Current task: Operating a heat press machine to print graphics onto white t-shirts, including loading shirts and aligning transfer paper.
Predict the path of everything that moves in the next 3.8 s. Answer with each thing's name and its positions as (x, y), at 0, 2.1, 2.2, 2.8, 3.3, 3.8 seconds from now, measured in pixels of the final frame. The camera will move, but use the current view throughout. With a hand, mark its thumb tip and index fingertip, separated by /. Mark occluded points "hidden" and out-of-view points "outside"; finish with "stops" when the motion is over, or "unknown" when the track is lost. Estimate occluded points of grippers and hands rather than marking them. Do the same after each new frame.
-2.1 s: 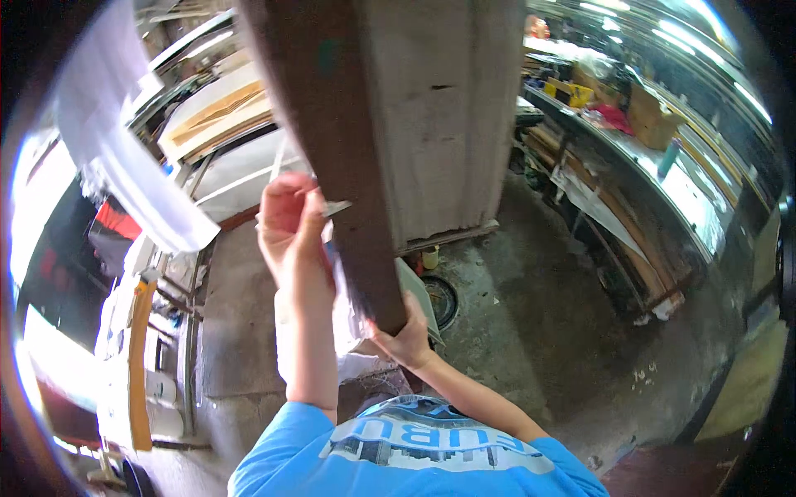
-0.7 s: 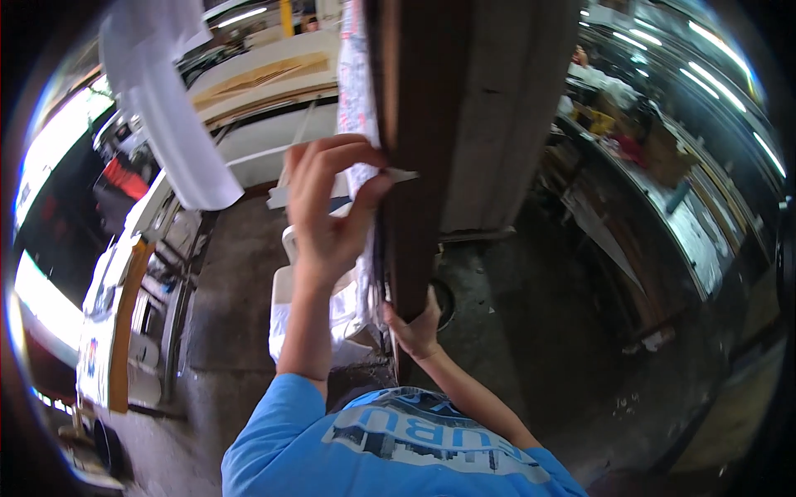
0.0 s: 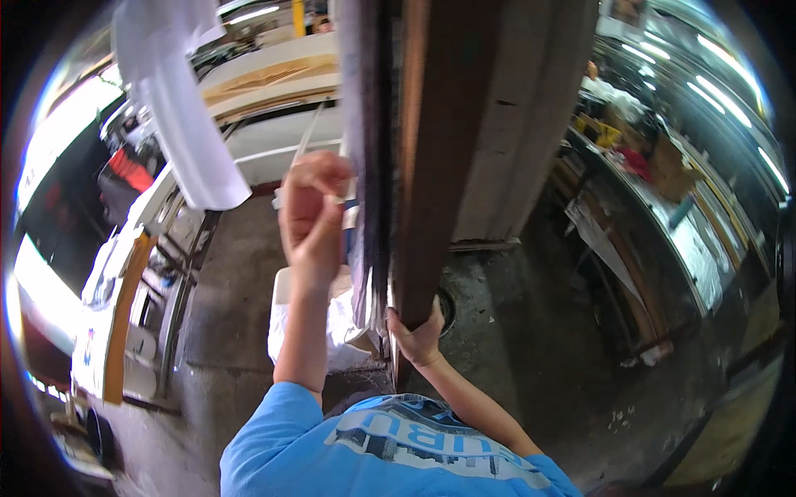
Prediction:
small piece of tape: (333, 199) (412, 172) (401, 178) (392, 194) (398, 200) (405, 206)
left hand: (335, 197)/(328, 188) (402, 183)/(401, 189) (396, 189)/(392, 193) (381, 203)/(380, 177) (383, 181)/(378, 164) (388, 199)/(403, 183)

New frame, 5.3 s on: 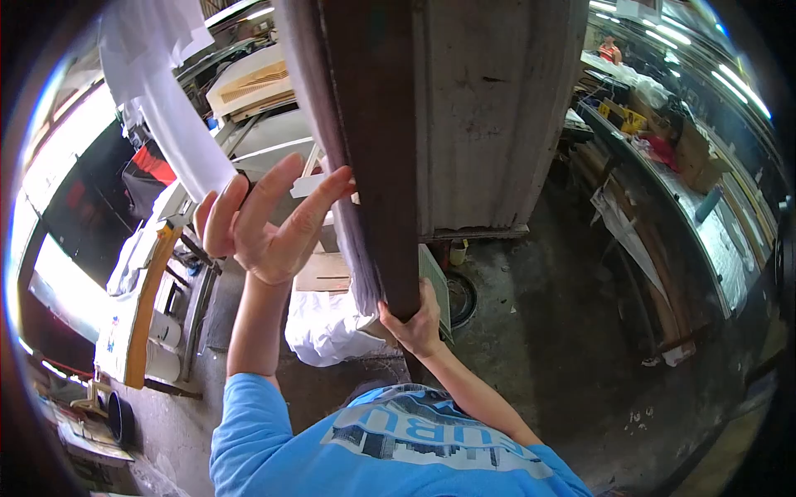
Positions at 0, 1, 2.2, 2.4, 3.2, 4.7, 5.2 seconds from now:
small piece of tape: (354, 195) (347, 187) (381, 170) (382, 168) (383, 160) hidden hidden
left hand: (350, 189)/(336, 176) (343, 178)/(337, 172) (375, 183)/(368, 176) (377, 182)/(371, 166) (369, 167)/(368, 157) (390, 177)/(371, 168) (384, 172)/(364, 164)
right hand: (381, 307)/(405, 283) (381, 304)/(404, 280) (395, 302)/(413, 276) (396, 300)/(413, 276) (396, 299)/(412, 272) (399, 296)/(424, 264) (402, 296)/(423, 264)

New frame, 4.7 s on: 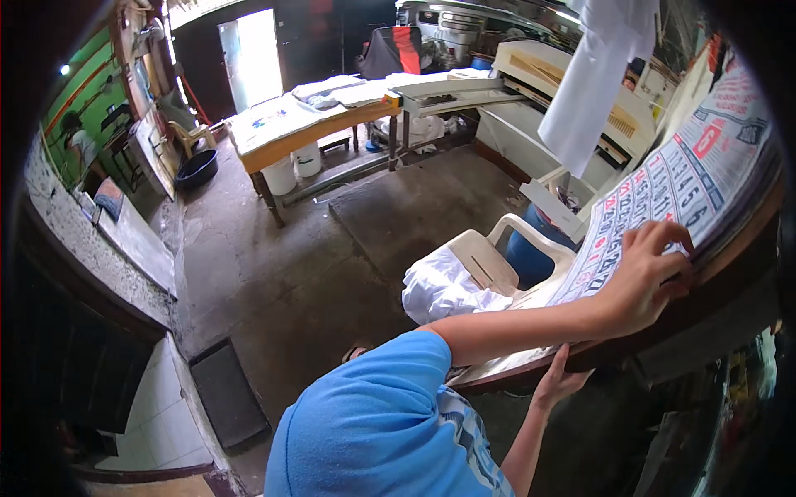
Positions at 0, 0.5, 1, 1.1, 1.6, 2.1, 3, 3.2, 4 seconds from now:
left hand: (680, 297)/(683, 285) (678, 290)/(684, 280) (672, 286)/(683, 278) (672, 292)/(682, 282) (666, 285)/(687, 280) (668, 289)/(686, 283) (348, 318)/(350, 314) (291, 314)/(292, 312) (328, 228)/(329, 230)
right hand: (567, 346)/(594, 342) (568, 347)/(594, 342) (566, 348)/(593, 343) (566, 348)/(592, 343) (565, 347)/(591, 343) (566, 347)/(593, 342) (589, 359)/(608, 364) (597, 359)/(613, 367) (600, 395)/(602, 422)

